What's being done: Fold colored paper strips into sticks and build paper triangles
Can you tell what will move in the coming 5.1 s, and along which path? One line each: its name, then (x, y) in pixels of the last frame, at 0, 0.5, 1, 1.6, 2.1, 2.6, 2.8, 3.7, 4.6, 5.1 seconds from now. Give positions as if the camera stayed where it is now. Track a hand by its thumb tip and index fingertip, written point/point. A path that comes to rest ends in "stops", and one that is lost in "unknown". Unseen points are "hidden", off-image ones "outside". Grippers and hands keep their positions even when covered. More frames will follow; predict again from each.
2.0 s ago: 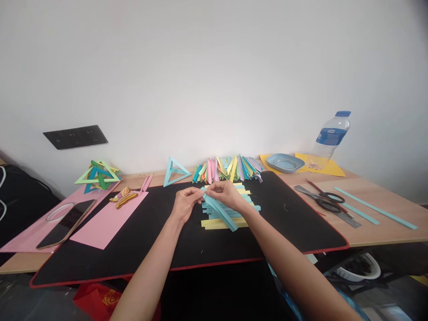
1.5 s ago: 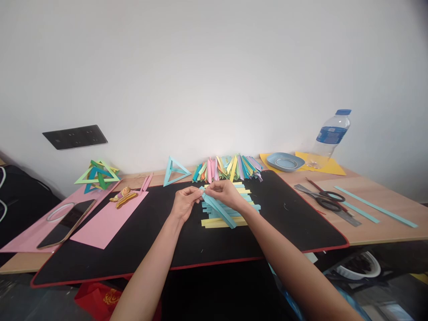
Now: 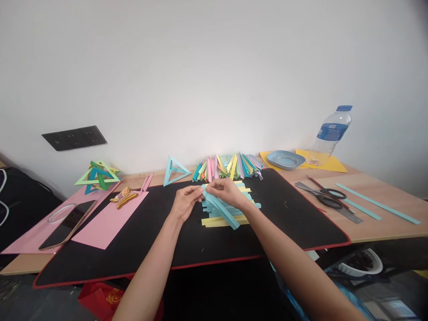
light blue folded paper strip: (220, 207) (220, 207) (222, 206) (222, 202) (222, 202) (224, 208) (218, 207) (204, 207) (202, 210) (200, 212)
left hand: (204, 191)/(204, 190) (201, 185)/(203, 193) (206, 189)/(204, 197) (205, 188)/(203, 194) (205, 188)/(203, 195) (206, 189)/(205, 196) (204, 186)/(211, 198) (207, 188)/(209, 202) (206, 188)/(211, 198) (208, 189)/(210, 207)
right hand: (205, 190)/(208, 195) (206, 189)/(209, 194) (207, 190)/(210, 193) (208, 187)/(209, 190) (207, 192)/(205, 186) (207, 191)/(208, 187) (208, 185)/(209, 181) (205, 187)/(205, 183) stops

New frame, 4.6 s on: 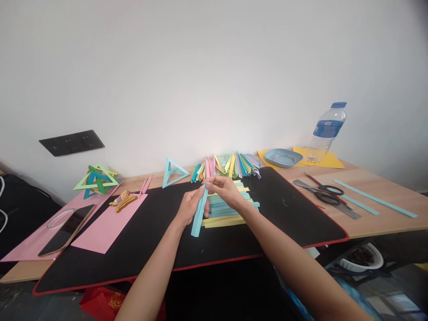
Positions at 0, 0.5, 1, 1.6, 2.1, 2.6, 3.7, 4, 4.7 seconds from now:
left hand: (204, 188)/(210, 199) (206, 189)/(209, 208) (206, 190)/(210, 206) (205, 190)/(210, 208) (206, 191)/(213, 207) (201, 187)/(209, 189) (204, 189)/(209, 197) stops
right hand: (204, 186)/(203, 185) (204, 188)/(203, 185) (207, 182)/(204, 182) (211, 188)/(204, 195) (211, 189)/(205, 197) (207, 184)/(205, 189) (206, 181)/(206, 193) (204, 183)/(203, 190) (205, 184)/(203, 189)

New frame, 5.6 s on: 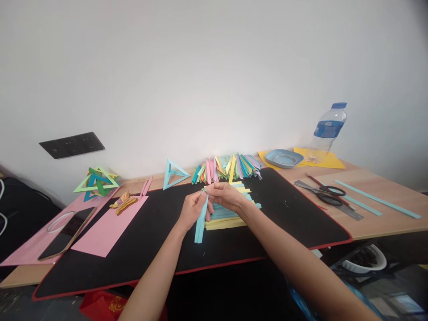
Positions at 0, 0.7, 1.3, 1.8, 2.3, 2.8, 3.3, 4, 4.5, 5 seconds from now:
left hand: (209, 193)/(210, 205) (211, 193)/(214, 203) (210, 192)/(211, 205) (208, 192)/(212, 200) (210, 193)/(209, 208) (209, 192)/(212, 201) (210, 193)/(211, 206) (207, 191)/(211, 200) (203, 187)/(214, 196) (204, 186)/(212, 199)

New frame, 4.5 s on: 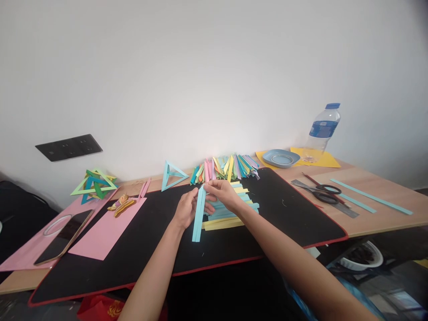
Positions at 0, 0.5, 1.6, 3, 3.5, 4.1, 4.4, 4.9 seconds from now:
light blue folded paper strip: (199, 214) (200, 214) (200, 217) (208, 184) (214, 187) (217, 186) (217, 186) (213, 188)
left hand: (201, 188)/(212, 196) (202, 187)/(210, 200) (209, 195)/(211, 201) (201, 189)/(205, 189) (202, 187)/(206, 193) (200, 187)/(206, 192) (203, 191)/(206, 193) (204, 190)/(206, 193)
right hand: (203, 186)/(207, 193) (202, 188)/(204, 193) (203, 189)/(205, 196) (224, 169)/(228, 178) (205, 187)/(205, 190) (199, 198)/(202, 200) (203, 192)/(203, 195) (207, 186)/(204, 186)

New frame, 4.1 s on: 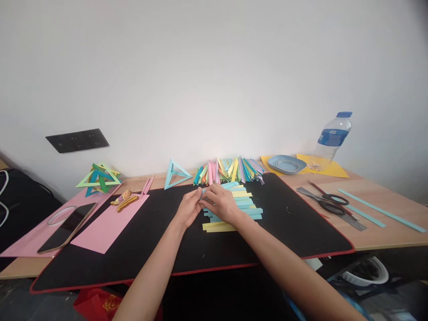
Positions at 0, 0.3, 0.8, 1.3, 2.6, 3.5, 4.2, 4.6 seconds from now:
light blue folded paper strip: (221, 187) (221, 188) (217, 190) (208, 192) stops
right hand: (202, 198)/(205, 200) (207, 193)/(206, 196) (211, 187)/(208, 186) (210, 189)/(206, 189) (209, 189)/(208, 191) stops

